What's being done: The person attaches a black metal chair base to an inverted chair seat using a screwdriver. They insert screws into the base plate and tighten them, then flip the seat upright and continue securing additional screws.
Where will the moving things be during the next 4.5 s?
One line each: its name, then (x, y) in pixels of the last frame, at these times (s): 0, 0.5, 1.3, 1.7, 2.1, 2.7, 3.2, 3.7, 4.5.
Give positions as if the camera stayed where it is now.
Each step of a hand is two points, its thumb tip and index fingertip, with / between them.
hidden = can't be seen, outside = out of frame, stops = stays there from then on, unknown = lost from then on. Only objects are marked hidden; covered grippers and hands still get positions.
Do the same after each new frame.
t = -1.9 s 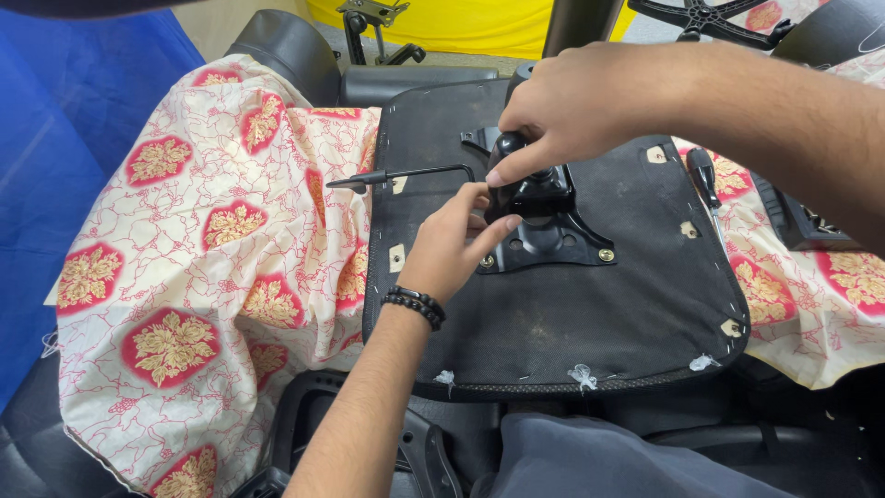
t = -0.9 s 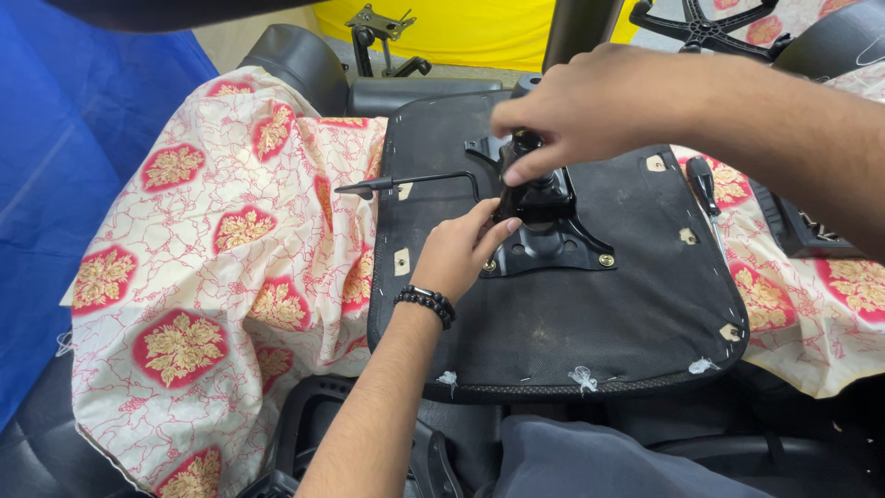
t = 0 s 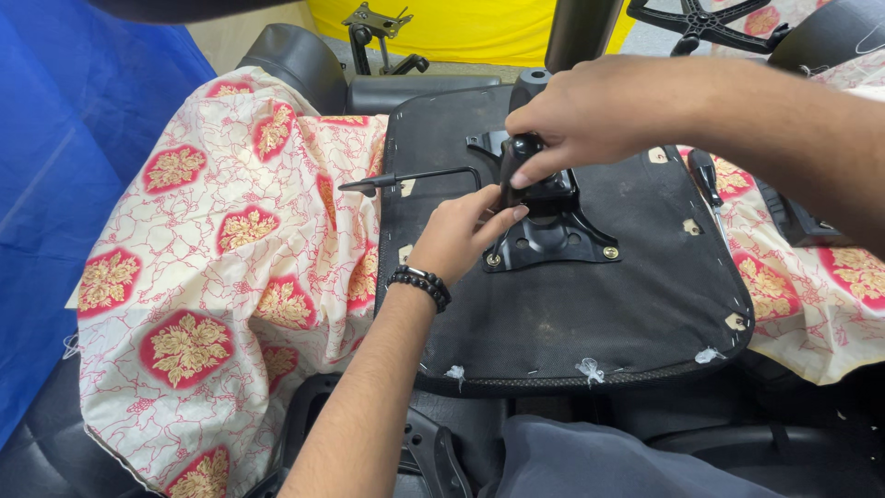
black-handled screwdriver: (516, 169) (516, 176) (514, 157) (510, 160) (503, 160) (499, 157) (514, 155) (527, 160) (513, 167)
right hand: (521, 184)/(555, 145) (509, 162)/(546, 132) (515, 180)/(518, 152) (514, 191)/(501, 153) (501, 195)/(508, 146) (498, 177)/(516, 138) (514, 174)/(531, 148) (528, 178)/(538, 144) (523, 187)/(520, 154)

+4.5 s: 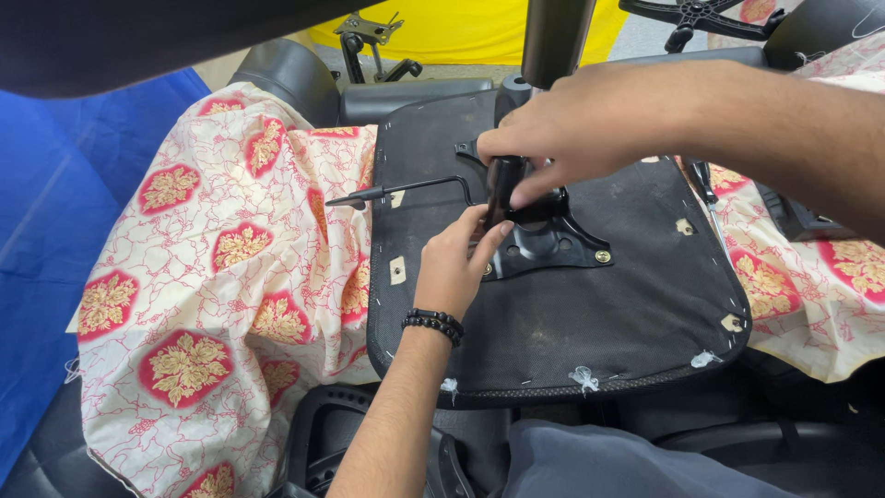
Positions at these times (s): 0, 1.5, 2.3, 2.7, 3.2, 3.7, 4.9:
black-handled screwdriver: (502, 185) (541, 199) (763, 223) (700, 225) (723, 219) stops
black chair seat with metal base: (550, 245) (550, 245) (550, 245) (550, 245) (550, 245) (568, 230) (548, 216)
left hand: (508, 227)/(491, 215) (487, 274)/(480, 268) (537, 288)/(523, 266) (592, 294)/(575, 269) (523, 325)/(497, 312) (491, 341)/(489, 366) (468, 331)/(457, 326)
right hand: (517, 200)/(513, 166) (559, 197)/(568, 158) (801, 250)/(799, 253) (710, 242)/(725, 245) (702, 216)/(716, 209) (647, 191)/(650, 191) (624, 136)/(620, 146)

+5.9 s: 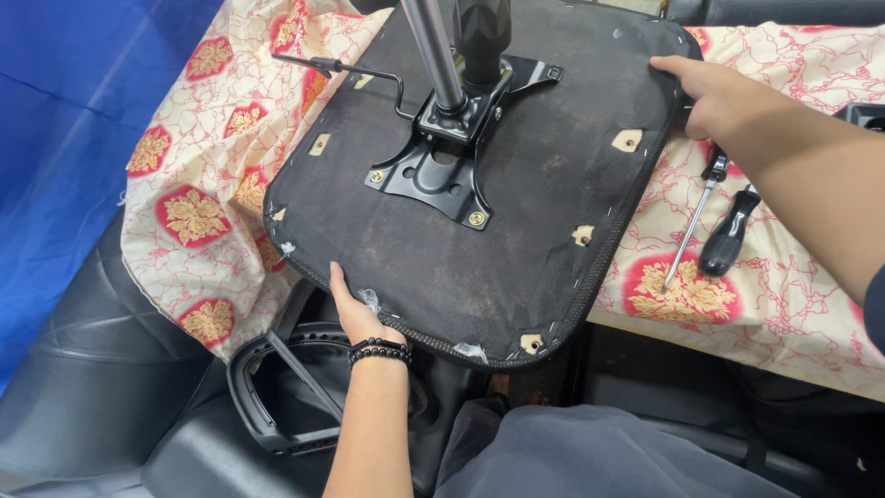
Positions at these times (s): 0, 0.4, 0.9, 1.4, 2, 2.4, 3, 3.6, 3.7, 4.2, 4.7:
black chair seat with metal base: (463, 159) (469, 162) (462, 158) (440, 150) (445, 152) (449, 161) (436, 145) stops
left hand: (332, 262)/(356, 259) (323, 254)/(349, 254) (300, 228)/(319, 221) (288, 185)/(298, 181) (315, 150)/(334, 154) (346, 138)/(325, 134) (499, 129)/(476, 105) (516, 146)/(496, 118) (525, 148)/(506, 119) (536, 164)/(503, 139) (536, 163)/(503, 141)
right hand: (657, 61)/(655, 83) (680, 50)/(659, 67) (708, 89)/(704, 88) (756, 129)/(756, 122) (753, 220)/(762, 213) (731, 233)/(746, 237) (721, 197)/(704, 205) (768, 152)/(747, 156) (676, 156)/(667, 153) (556, 174)/(558, 144) (557, 174)/(556, 144)

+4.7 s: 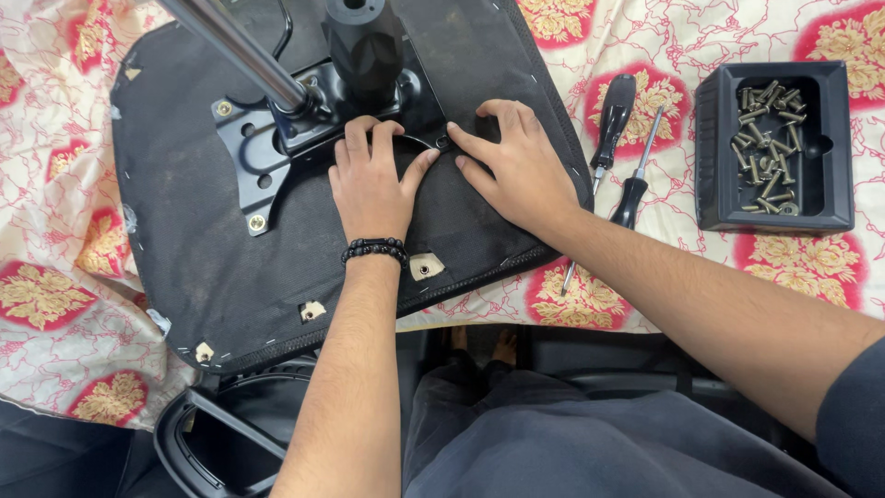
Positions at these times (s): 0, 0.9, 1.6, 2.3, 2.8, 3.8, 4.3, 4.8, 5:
brass screw: hidden hidden hidden hidden hidden hidden hidden (787, 117) (732, 56)
left hand: (438, 154)/(396, 133) (442, 162)/(415, 140) (585, 165)/(580, 145) (700, 189)/(698, 177) (693, 196)/(689, 185) (683, 200)/(688, 185) (653, 201)/(656, 187) (631, 185)/(633, 167) (512, 138)/(496, 122)
right hand: (462, 164)/(455, 131) (478, 152)/(472, 124) (799, 149)/(793, 136) (757, 159)/(760, 132) (747, 165)/(758, 134) (750, 153)/(763, 133) (751, 155)/(769, 140) (784, 126)/(799, 109) (728, 71)/(738, 58)

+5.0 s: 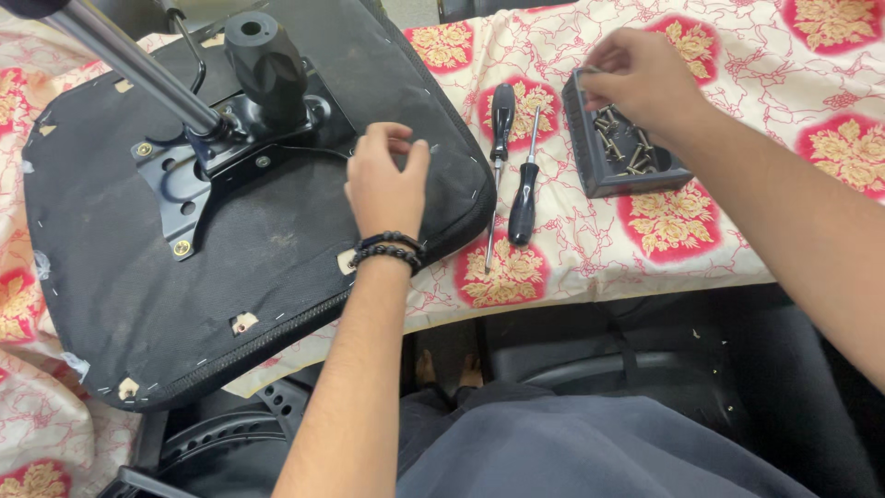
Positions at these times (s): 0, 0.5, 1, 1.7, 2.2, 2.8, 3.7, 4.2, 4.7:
brass screw: (585, 72) (381, 143) (378, 142) (383, 135) (379, 130) (375, 150) (376, 153) (365, 153) (379, 152)
left hand: (421, 146)/(407, 135) (374, 161)/(359, 145) (386, 159)/(371, 143) (380, 160)/(366, 154) (380, 157)/(371, 151) (383, 160)/(371, 152) (375, 162)/(371, 157) (357, 157)/(363, 152) (368, 153)/(367, 155)
right hand: (584, 83)/(590, 73) (385, 137)/(376, 129) (386, 139)/(378, 133) (387, 132)/(380, 128) (382, 129)/(385, 121) (385, 151)/(379, 140) (382, 155)/(377, 142) (370, 157)/(379, 148) (381, 160)/(381, 139)

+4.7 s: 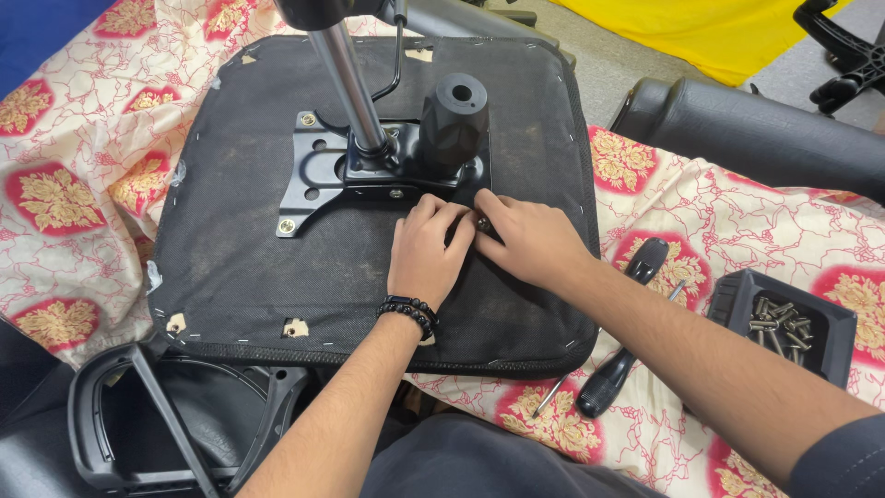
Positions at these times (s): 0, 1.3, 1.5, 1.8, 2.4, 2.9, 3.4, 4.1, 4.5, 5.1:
black-handled screwdriver: (625, 357) (625, 357) (625, 357) (622, 349) (674, 335) (579, 300) (598, 208) (476, 175) (485, 166) (484, 157)
left hand: (471, 220)/(469, 218) (488, 224)/(475, 213) (485, 222)/(475, 219) (484, 221)/(477, 219) (481, 228)/(477, 221) (477, 234)/(480, 221) (479, 235)/(483, 221) (483, 231)/(472, 223) stops
right hand: (479, 231)/(490, 211) (641, 291)/(636, 287) (617, 345)/(620, 346) (629, 358)/(603, 335) (663, 341)/(637, 308) (558, 303)/(554, 275) (577, 197)/(579, 182) (446, 187)/(464, 174) (469, 193)/(475, 145) (477, 188)/(478, 149)

